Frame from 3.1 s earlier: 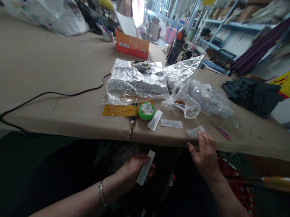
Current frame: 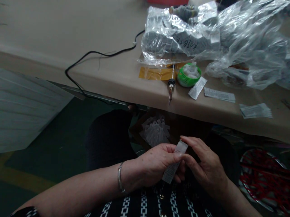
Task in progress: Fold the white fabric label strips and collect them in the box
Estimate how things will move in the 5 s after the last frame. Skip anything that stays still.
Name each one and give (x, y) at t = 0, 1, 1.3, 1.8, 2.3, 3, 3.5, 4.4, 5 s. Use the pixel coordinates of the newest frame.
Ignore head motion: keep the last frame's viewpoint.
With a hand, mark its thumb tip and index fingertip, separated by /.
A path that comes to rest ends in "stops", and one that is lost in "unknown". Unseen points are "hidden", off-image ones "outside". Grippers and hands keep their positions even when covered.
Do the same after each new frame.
white fabric label strip: (175, 162) (170, 159) (170, 135) (166, 117) (168, 110) (168, 109) hidden hidden hidden
white fabric label strip: hidden hidden hidden hidden hidden hidden (197, 92) (181, 126) (187, 127)
white fabric label strip: hidden hidden hidden hidden hidden hidden (220, 92) (213, 100) (188, 127)
left hand: (190, 156)/(188, 163) (183, 150)/(180, 162) (177, 138)/(178, 147) (166, 112)/(169, 116) (166, 107)/(170, 111) (165, 106)/(169, 111) (166, 121)/(167, 127) (189, 116)/(191, 121) (199, 120)/(198, 123)
right hand: (184, 156)/(180, 140) (177, 145)/(176, 149) (173, 133)/(174, 138) (170, 114)/(170, 117) (171, 109)/(171, 112) (173, 109)/(172, 108) (196, 107)/(193, 102) (208, 111)/(207, 103) (190, 137)/(184, 136)

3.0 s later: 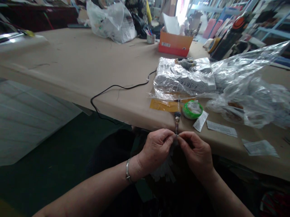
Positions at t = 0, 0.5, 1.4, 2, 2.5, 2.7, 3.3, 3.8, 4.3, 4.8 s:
white fabric label strip: hidden (201, 125) (188, 158) (194, 161) (192, 163) (191, 165) (195, 169) (190, 164) (192, 193) (185, 198)
white fabric label strip: hidden (223, 129) (216, 134) (196, 161) hidden hidden hidden hidden hidden hidden
white fabric label strip: hidden hidden hidden hidden (261, 146) (261, 147) (207, 165) (192, 165) hidden hidden
left hand: (173, 137)/(176, 141) (173, 151)/(174, 158) (195, 148)/(198, 154) (205, 154)/(205, 157) (198, 153)/(201, 157) (198, 154)/(200, 159) (207, 159)/(208, 165) (199, 153)/(198, 159) (205, 182)/(208, 192) (205, 193)/(197, 205)
right hand: (180, 141)/(179, 139) (201, 139)/(198, 134) (213, 144)/(211, 136) (198, 173)/(191, 171) (242, 160)/(254, 147) (254, 162)/(251, 153) (211, 177)/(207, 176) (192, 179)/(186, 176) (209, 198)/(189, 173) (196, 195)/(183, 169)

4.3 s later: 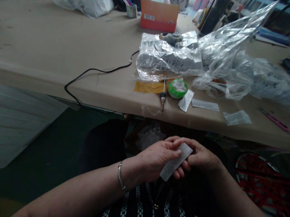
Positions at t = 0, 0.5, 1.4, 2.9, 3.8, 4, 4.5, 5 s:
white fabric label strip: (176, 162) (170, 166) (165, 173) (158, 143) (160, 121) (160, 121) (161, 119) hidden
left hand: (186, 151)/(189, 159) (185, 159)/(180, 170) (180, 165)/(178, 172) (164, 143)/(164, 132) (159, 118)/(162, 124) (158, 117)/(162, 122) (159, 117)/(162, 123) (161, 129)/(163, 133)
right hand: (189, 162)/(175, 147) (178, 162)/(169, 144) (174, 166)/(168, 149) (158, 141)/(163, 146) (164, 119)/(164, 122) (164, 118)/(164, 121) (164, 121)/(163, 121) (188, 117)/(184, 113)

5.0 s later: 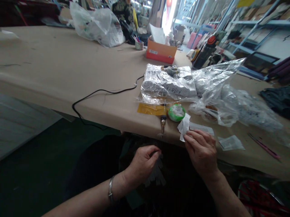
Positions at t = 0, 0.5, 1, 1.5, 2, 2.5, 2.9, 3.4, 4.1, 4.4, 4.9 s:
white fabric label strip: (185, 128) (179, 149) (177, 162) (180, 163) (178, 168) (181, 170) (180, 170) (174, 170) (168, 201) (166, 203) outside
white fabric label strip: hidden (203, 128) (201, 135) (183, 163) hidden hidden hidden hidden hidden hidden hidden
white fabric label strip: hidden hidden hidden (235, 143) (236, 141) (240, 143) (186, 173) hidden hidden hidden hidden
left hand: (161, 152)/(163, 156) (184, 147)/(185, 149) (182, 152)/(184, 156) (188, 153)/(188, 159) (184, 157)/(185, 161) (186, 159)/(187, 163) (190, 161)/(188, 164) (181, 159)/(183, 164) (182, 192)/(178, 206) (182, 196)/(178, 203) (182, 207)/(175, 215)
right hand: (187, 140)/(183, 136) (188, 152)/(189, 141) (200, 144)/(198, 142) (183, 175)/(177, 175) (227, 154)/(228, 143) (239, 153)/(238, 152) (188, 182)/(180, 182) (179, 182)/(177, 175) (179, 196)/(167, 178) (173, 195)/(169, 175) (171, 205)/(165, 185)

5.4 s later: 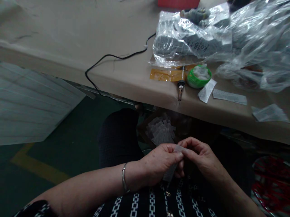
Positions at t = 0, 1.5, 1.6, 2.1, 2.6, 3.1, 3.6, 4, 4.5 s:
white fabric label strip: (174, 163) (172, 139) (174, 130) (176, 113) (176, 111) (177, 108) hidden hidden hidden
white fabric label strip: hidden hidden hidden hidden hidden hidden (207, 88) (209, 91) (203, 117)
left hand: (188, 155)/(184, 163) (185, 137)/(181, 147) (183, 134)/(182, 140) (176, 108)/(178, 113) (175, 105)/(178, 111) (174, 107)/(176, 112) (164, 115)/(167, 115) (179, 125)/(181, 129) (205, 114)/(207, 117)
right hand: (181, 149)/(182, 152) (177, 130)/(179, 133) (178, 125)/(179, 129) (180, 110)/(180, 113) (181, 108)/(180, 110) (181, 110)/(181, 109) (209, 83)/(209, 79) (206, 108)/(203, 103) (210, 120)/(212, 108)

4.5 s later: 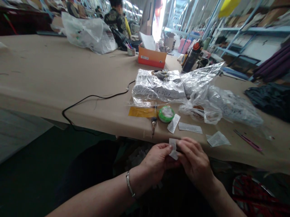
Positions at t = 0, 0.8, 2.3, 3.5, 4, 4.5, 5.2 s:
white fabric label strip: (173, 149) (169, 160) (167, 168) (163, 181) (163, 207) (156, 215) outside
white fabric label strip: (190, 128) (171, 160) hidden hidden hidden hidden hidden
white fabric label strip: hidden (218, 140) (220, 139) (160, 182) hidden hidden hidden
left hand: (175, 147)/(176, 149) (178, 153)/(178, 155) (170, 157)/(172, 160) (168, 168)/(172, 173) (174, 196)/(175, 210) (172, 205)/(172, 216) (171, 207)/outside
right hand: (178, 152)/(177, 142) (176, 168)/(172, 170) (225, 149)/(224, 146) (175, 184)/(169, 161) (176, 206)/(164, 187) (165, 205)/(161, 184) (169, 214)/(156, 195)

